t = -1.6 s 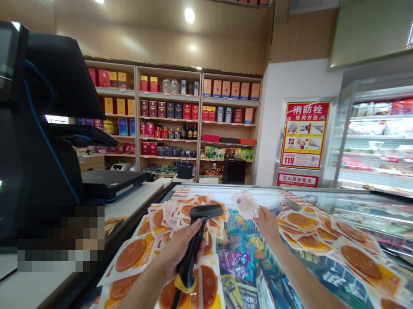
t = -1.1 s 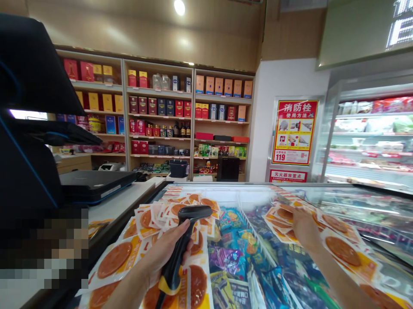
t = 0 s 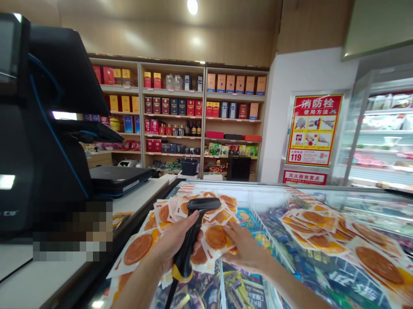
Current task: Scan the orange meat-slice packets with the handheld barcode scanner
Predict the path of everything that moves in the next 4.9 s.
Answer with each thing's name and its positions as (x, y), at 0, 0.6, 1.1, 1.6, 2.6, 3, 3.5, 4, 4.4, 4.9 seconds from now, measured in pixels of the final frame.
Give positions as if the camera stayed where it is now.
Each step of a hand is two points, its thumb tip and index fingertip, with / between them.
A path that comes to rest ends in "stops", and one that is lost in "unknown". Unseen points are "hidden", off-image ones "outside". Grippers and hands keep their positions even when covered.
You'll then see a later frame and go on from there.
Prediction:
black and yellow barcode scanner: (193, 231) (200, 236) (203, 240) (214, 244) (208, 240) (204, 240) (206, 240) (212, 246) (204, 237) (195, 232)
orange meat-slice packet: (217, 238) (217, 242) (248, 213) (257, 210) (292, 219) hidden hidden hidden hidden hidden
orange meat-slice packet: hidden hidden (244, 242) (244, 242) (244, 242) (240, 245) (256, 217) (277, 216) (294, 215) (293, 220)
left hand: (198, 213)/(200, 229) (205, 217)/(206, 233) (210, 218)/(210, 237) (220, 227)/(223, 240) (216, 222)/(213, 239) (210, 221)/(209, 239) (211, 221)/(213, 236) (220, 226)/(219, 240) (213, 219)/(211, 236) (204, 214)/(201, 229)
right hand: (225, 263)/(223, 228) (230, 257)/(219, 239) (257, 213)/(250, 211) (267, 213)/(260, 209) (279, 219)/(275, 211) (237, 270)/(233, 237) (263, 218)/(259, 222) unknown

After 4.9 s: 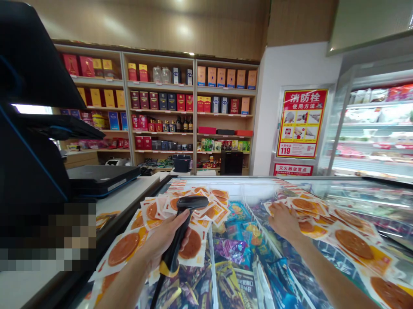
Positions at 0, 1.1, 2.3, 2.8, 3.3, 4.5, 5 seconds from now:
black and yellow barcode scanner: (181, 228) (193, 236) (184, 231) (176, 225) (187, 233) (194, 236) (183, 231)
orange meat-slice packet: hidden (244, 202) (287, 207) (285, 206) (285, 206) (285, 206) hidden
orange meat-slice packet: hidden hidden (219, 215) (215, 213) (237, 207) (241, 203) (273, 201)
left hand: (190, 209)/(188, 225) (199, 216)/(202, 235) (190, 212)/(191, 228) (184, 209)/(184, 222) (195, 213)/(197, 232) (198, 218)/(202, 233) (191, 211)/(191, 226)
right hand: (271, 214)/(267, 209) (254, 199)/(252, 202) (282, 210)/(279, 209) (210, 223)/(217, 205) (248, 206)/(244, 204) (253, 202)/(248, 201) (275, 197)/(271, 192)

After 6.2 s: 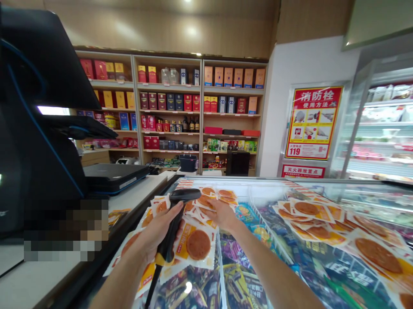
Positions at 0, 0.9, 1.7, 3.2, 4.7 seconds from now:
black and yellow barcode scanner: (174, 221) (194, 233) (203, 238) (174, 236) (203, 239)
orange meat-slice packet: (208, 204) (247, 204) (251, 207) (320, 229) (320, 229)
orange meat-slice packet: hidden hidden hidden (212, 214) (262, 206)
left hand: (184, 202)/(183, 219) (202, 214)/(203, 232) (209, 218)/(212, 233) (179, 217)/(183, 237) (211, 219)/(210, 236)
right hand: (208, 211)/(207, 201) (253, 202)/(248, 199) (258, 206)/(250, 202) (217, 215)/(210, 206) (273, 205)/(267, 202)

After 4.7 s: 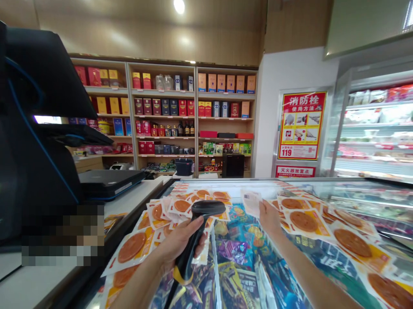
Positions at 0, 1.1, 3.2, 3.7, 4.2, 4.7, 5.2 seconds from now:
black and yellow barcode scanner: (196, 234) (181, 232) (178, 230) (185, 235) (194, 244) (182, 232) (179, 230)
orange meat-slice packet: hidden (207, 219) (274, 206) (274, 206) (274, 206) hidden hidden
orange meat-slice packet: hidden hidden (215, 202) (241, 201) (238, 201) (270, 205) (268, 205)
left hand: (203, 216)/(202, 232) (187, 214)/(188, 228) (186, 211)/(186, 226) (193, 215)/(193, 231) (201, 223)/(202, 240) (189, 214)/(190, 230) (188, 211)/(187, 228)
right hand: (262, 203)/(258, 200) (214, 220)/(208, 212) (218, 210)/(215, 203) (250, 201)/(248, 203) (246, 199)/(243, 200) (268, 201)/(262, 198) (236, 196)/(233, 193)

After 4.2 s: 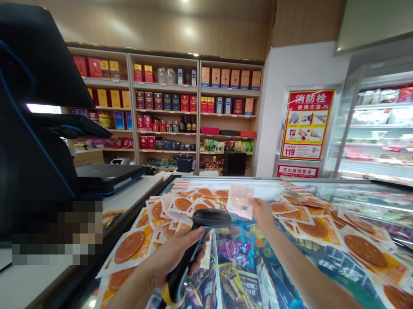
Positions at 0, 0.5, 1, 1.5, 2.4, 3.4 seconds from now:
black and yellow barcode scanner: (196, 248) (182, 234) (179, 232) (168, 226) (186, 237) (186, 236)
orange meat-slice packet: (241, 201) (274, 206) stops
orange meat-slice packet: hidden hidden (225, 200) (225, 199) (234, 200) (241, 202)
left hand: (203, 225)/(204, 243) (190, 215)/(191, 232) (189, 212)/(187, 230) (178, 208)/(178, 226) (192, 218)/(193, 234) (191, 215)/(195, 232)
right hand: (250, 199)/(246, 199) (273, 202)/(266, 198) (239, 196)/(236, 192) (224, 198)/(224, 197) (241, 200)/(237, 201) (251, 203)/(246, 205)

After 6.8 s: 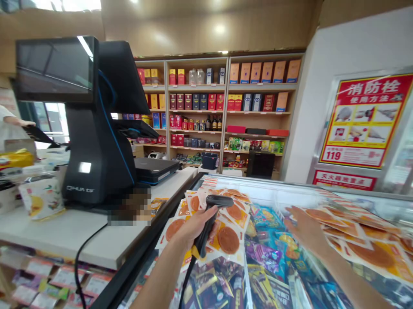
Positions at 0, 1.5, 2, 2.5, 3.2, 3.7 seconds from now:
black and yellow barcode scanner: (209, 221) (224, 227) (208, 234) (196, 238) (206, 238) (241, 244)
orange meat-slice packet: hidden (290, 205) (361, 223) (354, 227) stops
orange meat-slice packet: (228, 240) (228, 240) (228, 240) (228, 240) (266, 214) (280, 211)
left hand: (215, 207)/(215, 221) (230, 210)/(232, 226) (214, 216)/(215, 234) (203, 221)/(204, 237) (211, 219)/(213, 236) (251, 227)/(252, 243)
right hand: (279, 219)/(278, 211) (306, 212)/(297, 210) (355, 220)/(347, 210) (260, 230)/(258, 218) (279, 214)/(272, 219) (291, 213)/(281, 211)

